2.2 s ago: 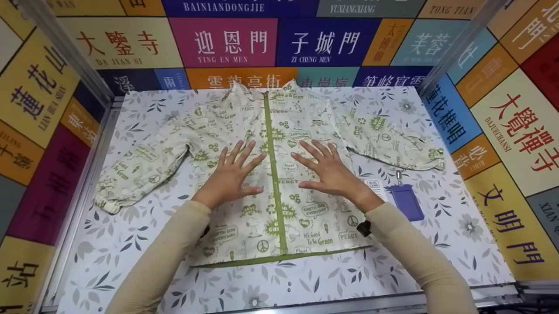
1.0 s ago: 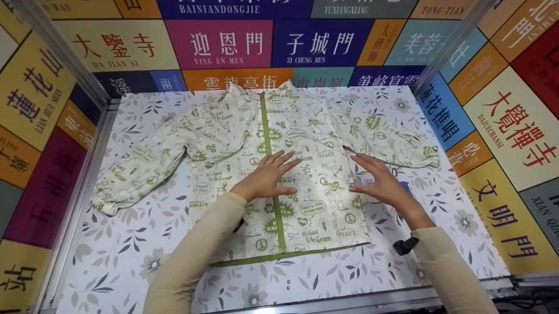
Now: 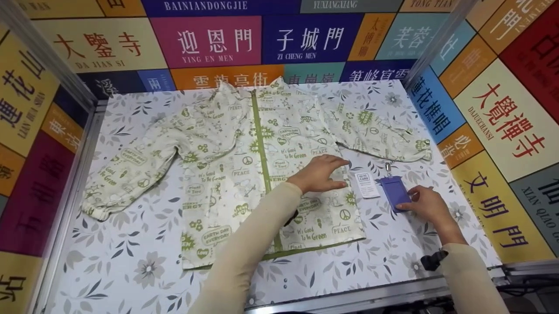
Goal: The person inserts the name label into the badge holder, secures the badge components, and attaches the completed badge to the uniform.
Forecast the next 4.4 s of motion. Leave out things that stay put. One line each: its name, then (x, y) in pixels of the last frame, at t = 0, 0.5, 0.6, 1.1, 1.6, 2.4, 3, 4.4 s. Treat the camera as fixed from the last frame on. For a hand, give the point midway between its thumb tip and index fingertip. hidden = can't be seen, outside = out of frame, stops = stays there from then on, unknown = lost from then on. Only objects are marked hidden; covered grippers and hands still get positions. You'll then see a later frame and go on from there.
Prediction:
purple badge holder frame with clear window: (396, 194) (395, 192) (395, 192) (396, 191) (396, 191) (394, 183) (349, 170) (277, 161)
purple badge holder back plate: (396, 194) (395, 194) (395, 194) (396, 193) (397, 192) (395, 184) (349, 170) (277, 162)
small metal badge clip: (388, 168) (387, 168) (387, 167) (386, 167) (384, 167) (380, 158) (341, 141) (273, 131)
left hand: (353, 169) (359, 171) (360, 171) (366, 174) (363, 173) (353, 166) (327, 156) (273, 145)
right hand: (407, 196) (408, 197) (408, 198) (408, 197) (410, 195) (418, 186) (367, 177) (294, 171)

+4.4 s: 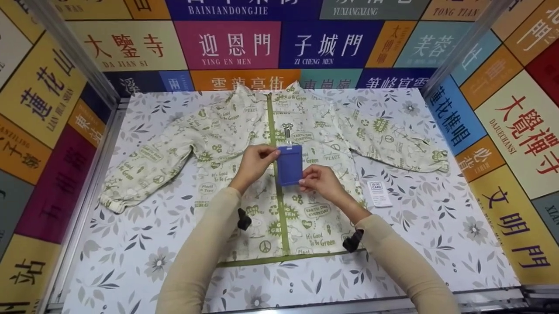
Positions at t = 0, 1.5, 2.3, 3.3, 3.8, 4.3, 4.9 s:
purple badge holder frame with clear window: (290, 165) (284, 159) (278, 155) (274, 162) (275, 160) (274, 156) (274, 155)
purple badge holder back plate: (290, 166) (284, 159) (278, 155) (274, 162) hidden hidden (274, 155)
left hand: (286, 148) (286, 155) (280, 153) (286, 141) (285, 139) (279, 138) (278, 149)
right hand: (306, 176) (296, 142) (295, 146) (290, 139) stops

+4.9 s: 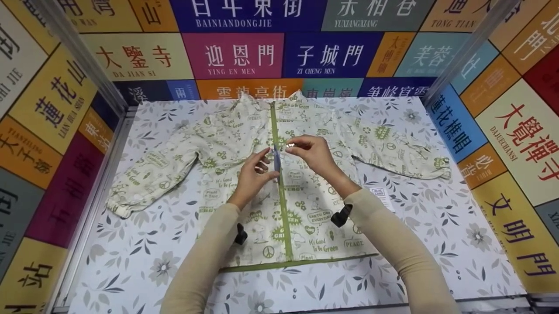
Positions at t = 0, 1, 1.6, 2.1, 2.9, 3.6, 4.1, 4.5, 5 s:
purple badge holder frame with clear window: (277, 161) (274, 165) (276, 166) (276, 167) (271, 168) (267, 172) (267, 174) (271, 173) (276, 175)
purple badge holder back plate: (277, 161) (274, 165) (276, 166) (276, 167) (271, 168) (267, 172) (267, 174) (271, 173) (276, 175)
small metal badge clip: (290, 146) (292, 148) (298, 150) (301, 152) (304, 160) (306, 172) stops
left hand: (281, 156) (281, 169) (280, 171) (278, 172) (272, 174) (268, 178) (268, 179) (272, 180) (277, 180)
right hand: (292, 143) (293, 145) (299, 147) (301, 149) (306, 157) (309, 167) (311, 171) (308, 159) (293, 156)

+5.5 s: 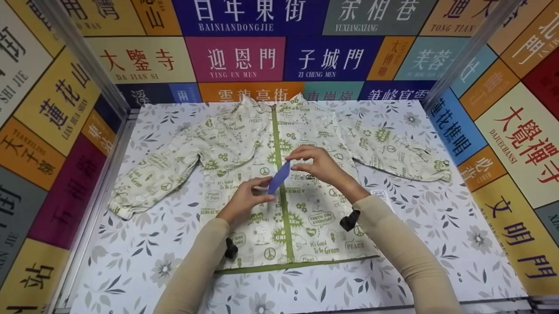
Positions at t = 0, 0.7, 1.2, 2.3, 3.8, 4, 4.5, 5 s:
purple badge holder frame with clear window: (279, 178) (281, 174) (281, 175) (282, 183) (282, 186) stops
purple badge holder back plate: (279, 178) (281, 174) (281, 175) (282, 183) (283, 186) (282, 186) (286, 187) (287, 189)
right hand: (294, 160) (298, 156) (296, 157) (301, 171) (299, 184) (299, 185) (302, 186) (305, 187)

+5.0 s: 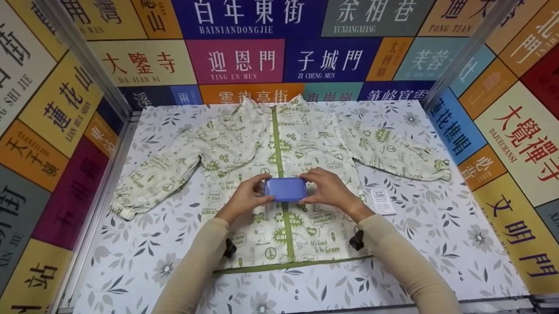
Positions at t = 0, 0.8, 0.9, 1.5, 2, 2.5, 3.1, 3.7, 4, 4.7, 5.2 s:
purple badge holder frame with clear window: (284, 189) (283, 190) (283, 191) (284, 192) (284, 192) (271, 192) stops
purple badge holder back plate: (287, 189) (289, 190) (289, 191) (291, 192) (292, 191) (304, 189) (310, 191) (308, 196) stops
left hand: (278, 184) (278, 186) (278, 187) (277, 190) (278, 190) (267, 190) (260, 190) stops
right hand: (305, 187) (306, 187) (307, 187) (308, 189) (310, 188) (322, 186) (328, 189) (324, 193) (324, 193) (334, 185) (368, 180)

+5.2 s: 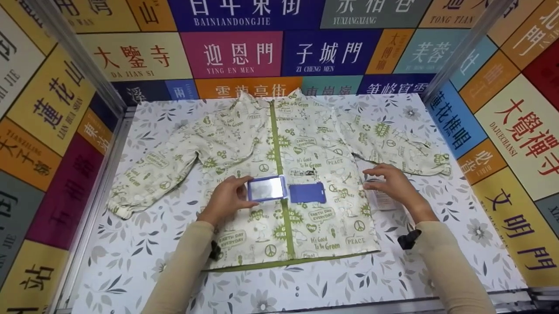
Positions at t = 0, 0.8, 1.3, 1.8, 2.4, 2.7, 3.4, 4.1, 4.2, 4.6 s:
purple badge holder frame with clear window: (267, 188) (268, 190) (268, 190) (269, 190) (269, 190) (270, 191) (272, 188) (277, 187) stops
white printed name label: (383, 200) (383, 200) (383, 197) (381, 196) (378, 194) (378, 189) (354, 177) (315, 177) (310, 179) (304, 180)
left hand: (261, 186) (262, 188) (263, 188) (263, 188) (263, 189) (264, 189) (266, 187) (272, 184) stops
right hand: (369, 175) (384, 182) (384, 183) (383, 182) (385, 178) (386, 172) (364, 164) (327, 167) (323, 168) (317, 169)

